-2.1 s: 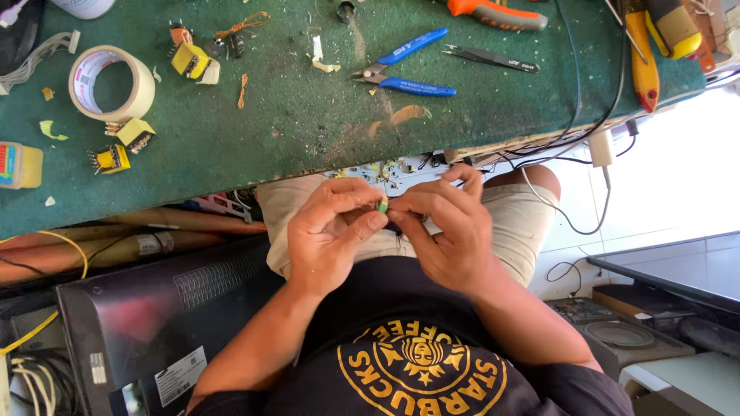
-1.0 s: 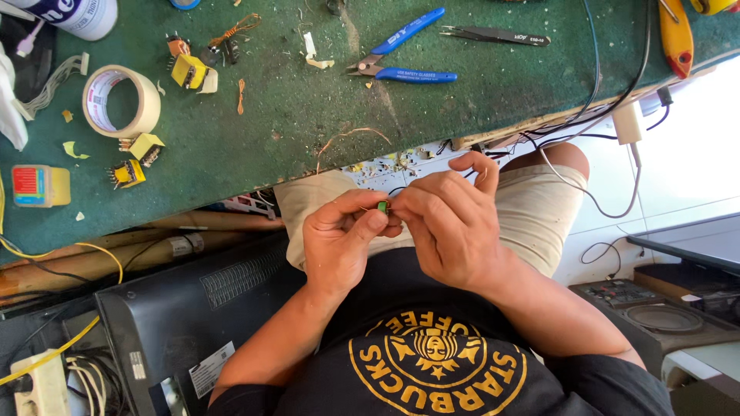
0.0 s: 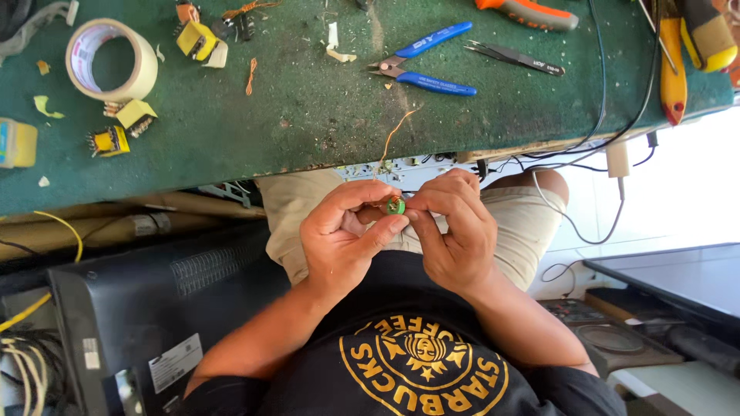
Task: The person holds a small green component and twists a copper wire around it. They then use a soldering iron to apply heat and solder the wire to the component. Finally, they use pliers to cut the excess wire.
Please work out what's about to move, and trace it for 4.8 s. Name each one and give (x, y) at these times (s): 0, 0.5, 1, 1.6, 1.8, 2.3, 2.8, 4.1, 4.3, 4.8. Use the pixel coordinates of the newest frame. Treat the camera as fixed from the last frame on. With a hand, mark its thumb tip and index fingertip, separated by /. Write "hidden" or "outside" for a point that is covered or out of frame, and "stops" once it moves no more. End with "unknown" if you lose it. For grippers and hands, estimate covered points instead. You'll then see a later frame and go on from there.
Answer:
small green toroid ring core: (395, 207) (394, 221) (386, 233) (366, 230) (383, 239) (393, 241) (399, 230) (411, 255) (410, 252) (406, 247)
thin copper wire: (384, 159) (413, 215) (406, 223) (394, 224) (408, 231) (432, 225) (433, 223) (436, 222) (429, 216) (404, 233)
left hand: (405, 224)/(387, 189) (400, 236)/(385, 205) (391, 233)/(378, 219) (378, 226)/(362, 207) (390, 237)/(383, 221) (395, 236)/(390, 226) (390, 222)/(384, 216) (391, 255)/(378, 243) (390, 251)/(376, 240) (401, 267)/(393, 225)
right hand: (407, 203)/(409, 202) (399, 215)/(403, 210) (400, 220)/(402, 216) (385, 258)/(395, 235) (404, 233)/(408, 233) (414, 232)/(417, 226) (424, 236)/(427, 224) (409, 258)/(418, 246) (406, 267)/(417, 236) (405, 255)/(417, 213)

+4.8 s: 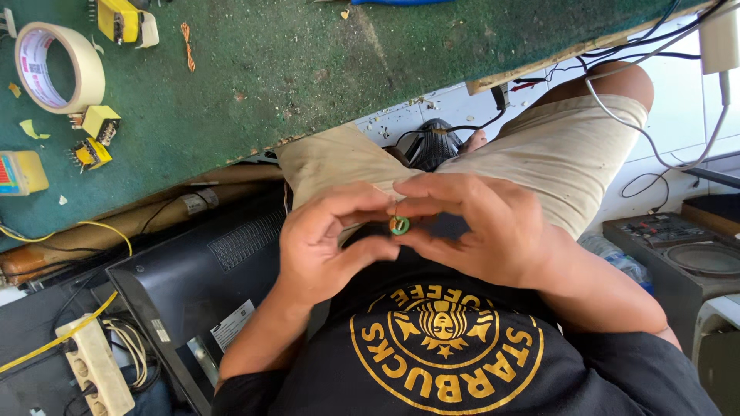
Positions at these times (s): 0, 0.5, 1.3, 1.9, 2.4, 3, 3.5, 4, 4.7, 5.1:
small green toroid ring core: (399, 224) (389, 218) (363, 237) (368, 235) (373, 216) (384, 224) (388, 227) (397, 216) (392, 202) (377, 213)
thin copper wire: (395, 208) (339, 216) (374, 237) (381, 233) (384, 213) (392, 218) (376, 226) (372, 228) (383, 206) (352, 206)
left hand: (399, 247)/(382, 199) (394, 232)/(376, 213) (357, 250)/(360, 225) (363, 248)/(364, 222) (375, 234)/(372, 204) (397, 240)/(381, 213) (394, 241)/(382, 211) (405, 235)/(380, 195) (387, 215)/(369, 188) (389, 228)/(361, 192)
right hand: (399, 234)/(402, 185) (385, 231)/(393, 200) (391, 237)/(394, 219) (409, 239)/(389, 230) (398, 225)/(389, 211) (406, 215)/(403, 211) (410, 217)/(403, 219) (408, 205)/(403, 206) (400, 199)/(399, 195) (395, 207)/(405, 198)

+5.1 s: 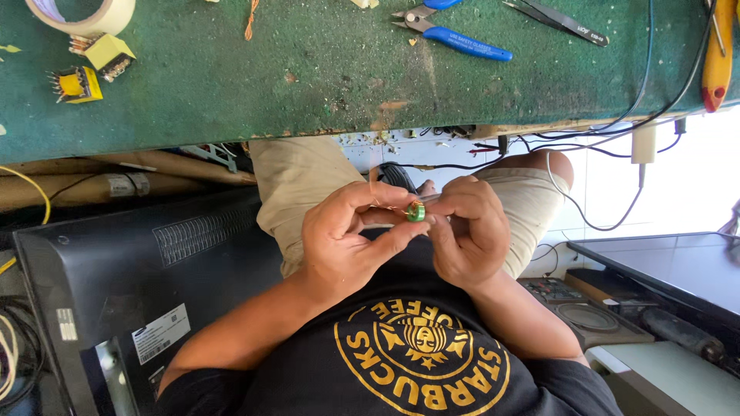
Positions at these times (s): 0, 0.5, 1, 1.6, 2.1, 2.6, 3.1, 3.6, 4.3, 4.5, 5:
small green toroid ring core: (416, 213) (415, 220) (404, 214) (400, 218) (404, 222) (409, 209) (396, 187) (410, 203) (399, 197) (394, 189) (382, 184)
thin copper wire: (387, 205) (415, 201) (435, 219) (430, 209) (415, 217) (422, 200) (419, 192) (424, 205) (419, 203) (410, 198) (401, 204)
left hand: (423, 229)/(407, 191) (421, 234)/(404, 189) (413, 227)/(393, 187) (409, 220)/(393, 189) (408, 242)/(391, 191) (405, 223)/(400, 202) (396, 199)/(389, 185) (411, 216)/(397, 197) (400, 210)/(387, 192) (396, 202)/(379, 186) (384, 199)/(366, 181)
right hand: (425, 213)/(432, 208) (424, 215)/(430, 214) (410, 219)/(423, 201) (427, 222)/(431, 215) (418, 216)/(414, 213) (427, 195)/(428, 192) (434, 188)/(429, 177) (424, 206)/(428, 213) (425, 208)/(428, 212) (420, 210)/(413, 207) (409, 221)/(408, 221)

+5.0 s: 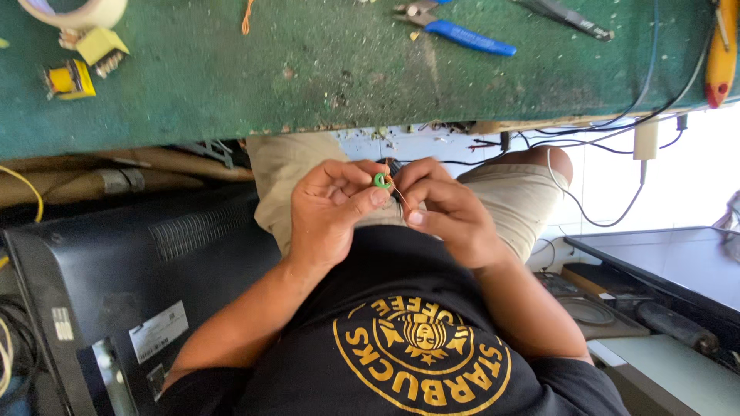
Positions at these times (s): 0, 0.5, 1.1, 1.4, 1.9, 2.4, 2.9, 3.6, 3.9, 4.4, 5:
small green toroid ring core: (382, 180) (389, 191) (401, 203) (400, 209) (409, 218) (414, 219) (408, 205) (403, 198) (406, 206) (373, 172) (391, 179)
thin copper wire: (401, 201) (426, 214) (415, 204) (413, 209) (417, 216) (429, 217) (436, 198) (433, 189) (412, 233) (405, 198) (415, 199)
left hand: (383, 196)/(365, 178) (395, 205)/(377, 183) (400, 218)/(388, 199) (398, 224)/(385, 206) (409, 234)/(399, 220) (410, 233)/(397, 219) (406, 219)/(394, 207) (400, 214)/(388, 200) (403, 221)/(393, 207) (374, 187)/(363, 173) (394, 190)/(372, 171)
right hand: (410, 217)/(408, 218) (447, 232)/(439, 217) (439, 211)/(445, 186) (425, 252)/(430, 201) (431, 218)/(418, 209) (447, 215)/(430, 211) (465, 198)/(447, 194) (461, 184)/(450, 184) (441, 198)/(423, 193) (450, 215)/(476, 187) (420, 220)/(416, 217)

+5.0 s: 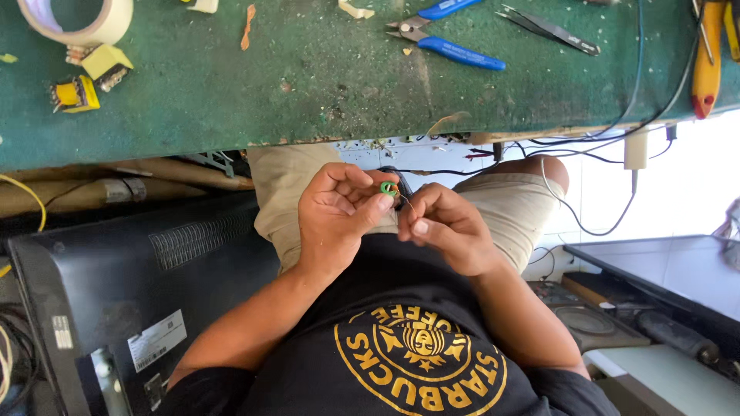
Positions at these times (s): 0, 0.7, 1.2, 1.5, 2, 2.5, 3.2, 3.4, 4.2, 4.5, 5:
small green toroid ring core: (387, 188) (401, 195) (374, 175) (394, 193) (396, 199) (414, 215) (413, 213) (410, 206) (409, 200) (411, 196) (401, 192)
thin copper wire: (410, 208) (413, 230) (442, 203) (474, 193) (398, 217) (425, 210) (437, 206) (423, 194) (422, 196) (443, 192) (459, 189)
left hand: (390, 199)/(369, 181) (400, 199)/(381, 184) (377, 187)/(359, 172) (389, 204)/(377, 189) (393, 205)/(382, 181) (411, 225)/(402, 198) (412, 217)/(406, 198) (406, 208)/(404, 197) (403, 211)/(402, 195) (405, 202)/(405, 188) (400, 196)/(397, 181)
right hand: (416, 228)/(412, 225) (413, 253)/(413, 246) (474, 211)/(470, 219) (511, 180)/(518, 186) (494, 205)/(482, 185) (429, 210)/(430, 206) (425, 193)/(422, 195) (429, 181)/(426, 185) (419, 198)/(420, 196) (444, 191)/(447, 183) (461, 200)/(465, 169)

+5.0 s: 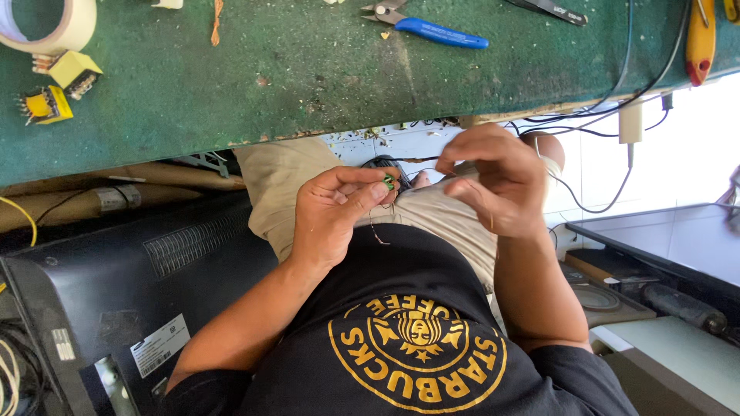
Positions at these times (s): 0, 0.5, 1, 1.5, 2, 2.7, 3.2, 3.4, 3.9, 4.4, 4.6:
small green toroid ring core: (388, 183) (392, 180) (381, 178) (353, 176) (372, 195) (393, 203) (395, 204) (394, 204) (410, 212) (400, 197) (404, 196)
thin copper wire: (445, 177) (401, 182) (394, 192) (412, 207) (474, 192) (407, 205) (406, 198) (407, 199) (419, 209) (448, 168) (455, 166)
left hand: (387, 188)/(383, 172) (386, 190)/(383, 174) (388, 196)/(374, 170) (361, 187)/(347, 172) (373, 203)/(362, 197) (398, 217)/(380, 207) (394, 222)/(378, 209) (398, 218)/(383, 200) (417, 222)/(404, 213) (403, 208)/(392, 197) (404, 207)/(397, 193)
right hand: (448, 187)/(450, 156) (401, 175)/(400, 169) (404, 196)/(399, 191) (418, 226)/(417, 228) (547, 185)/(531, 184) (414, 227)/(419, 210) (417, 199)/(415, 196) (411, 198)/(413, 195) (411, 219)/(414, 209) (399, 221)/(416, 193) (401, 216)/(426, 199)

